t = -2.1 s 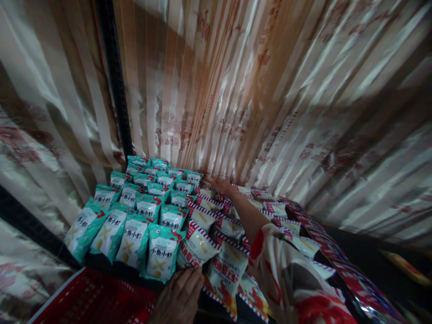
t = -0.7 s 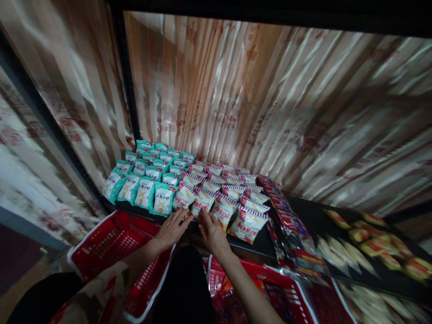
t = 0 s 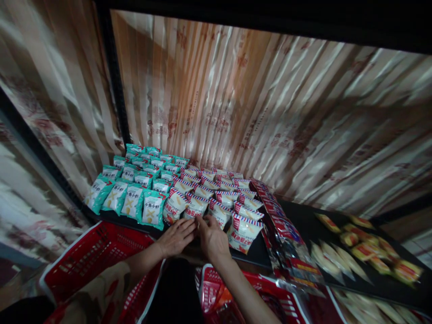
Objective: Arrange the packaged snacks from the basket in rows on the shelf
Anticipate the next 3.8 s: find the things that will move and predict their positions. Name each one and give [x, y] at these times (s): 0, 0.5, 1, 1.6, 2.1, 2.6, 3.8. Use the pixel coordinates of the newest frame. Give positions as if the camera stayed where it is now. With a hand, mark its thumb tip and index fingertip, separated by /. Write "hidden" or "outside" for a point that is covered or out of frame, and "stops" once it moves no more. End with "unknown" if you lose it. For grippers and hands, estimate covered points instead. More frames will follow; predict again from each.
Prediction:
left hand: [189, 240]/[196, 234] [191, 239]/[198, 230] [191, 239]/[198, 228] [192, 239]/[198, 228] [193, 238]/[198, 228] [193, 238]/[198, 228] [199, 245]/[209, 236]
right hand: [204, 228]/[197, 214] [203, 187]/[202, 188] [209, 180]/[210, 179] [214, 173]/[212, 173] [213, 171]/[213, 172] [207, 166]/[207, 169] [221, 207]/[221, 207]

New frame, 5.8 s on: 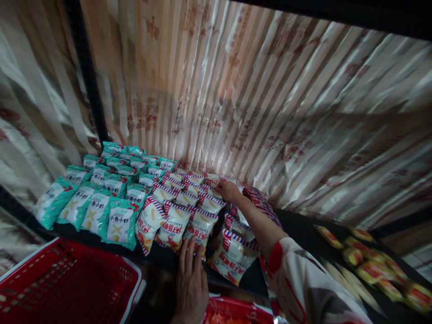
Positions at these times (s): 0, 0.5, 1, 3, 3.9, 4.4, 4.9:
left hand: [195, 267]/[203, 245] [197, 266]/[204, 245] [197, 266]/[204, 246] [196, 265]/[206, 243] [202, 279]/[209, 258] [199, 276]/[206, 254] [197, 271]/[200, 248]
right hand: [217, 189]/[218, 190] [215, 187]/[214, 190] [219, 185]/[217, 182] [210, 178]/[211, 178] [262, 284]/[270, 264] [233, 268]/[246, 251] [229, 267]/[243, 250]

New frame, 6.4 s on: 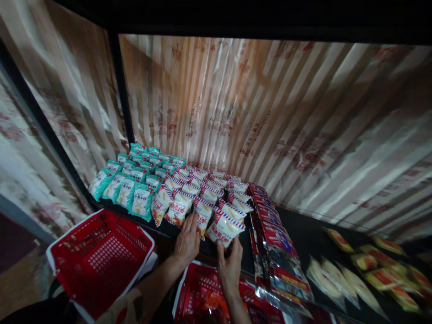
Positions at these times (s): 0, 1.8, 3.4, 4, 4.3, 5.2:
left hand: [196, 233]/[198, 215] [176, 230]/[183, 213] [170, 228]/[168, 211] [189, 245]/[199, 232] [205, 251]/[213, 236] [215, 248]/[225, 236]
right hand: [221, 244]/[234, 233] [196, 173]/[196, 169] [183, 183]/[182, 177] [241, 242]/[257, 229] [233, 237]/[243, 226] [231, 239]/[239, 226]

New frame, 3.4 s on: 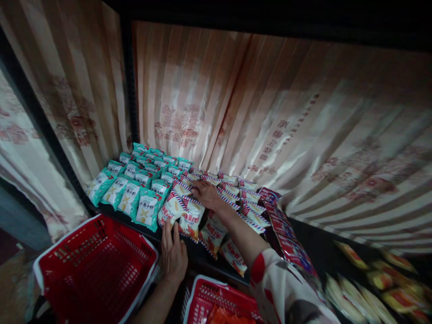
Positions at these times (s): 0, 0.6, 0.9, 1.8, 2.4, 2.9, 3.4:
white snack bag with striped edges: [234, 256] [234, 256] [243, 245] stops
left hand: [179, 240]/[178, 221] [202, 263]/[214, 247] [221, 270]/[230, 252] [230, 266]/[243, 254] [235, 267]/[241, 254] [239, 264]/[240, 247] [241, 264]/[241, 246]
right hand: [194, 189]/[192, 183] [265, 264]/[281, 248] [252, 255]/[261, 241] [250, 257]/[256, 241] [233, 204]/[228, 201] [237, 194]/[232, 193] [232, 188]/[228, 189]

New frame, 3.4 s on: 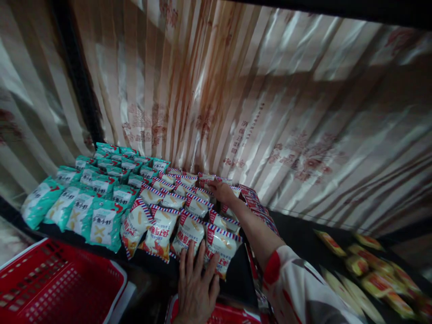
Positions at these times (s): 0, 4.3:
right hand: [210, 187]/[207, 187] [241, 196]/[234, 197]

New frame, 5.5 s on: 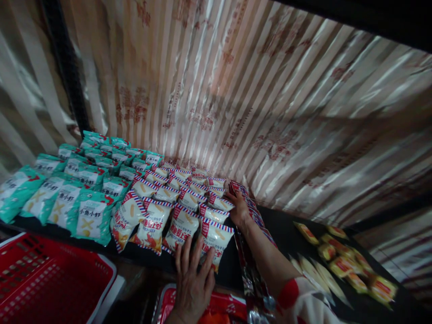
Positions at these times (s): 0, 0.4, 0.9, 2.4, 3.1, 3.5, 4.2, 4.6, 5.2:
stack of long red foil snack packets: [258, 238] [258, 238] [257, 253] [306, 298] [292, 288] [292, 288] [292, 288] [292, 288] [296, 276]
left hand: [213, 268]/[214, 250] [213, 268]/[214, 250] [210, 281]/[216, 264] unknown
right hand: [238, 191]/[225, 191] [236, 191]/[225, 192] [261, 212]/[248, 209] outside unknown

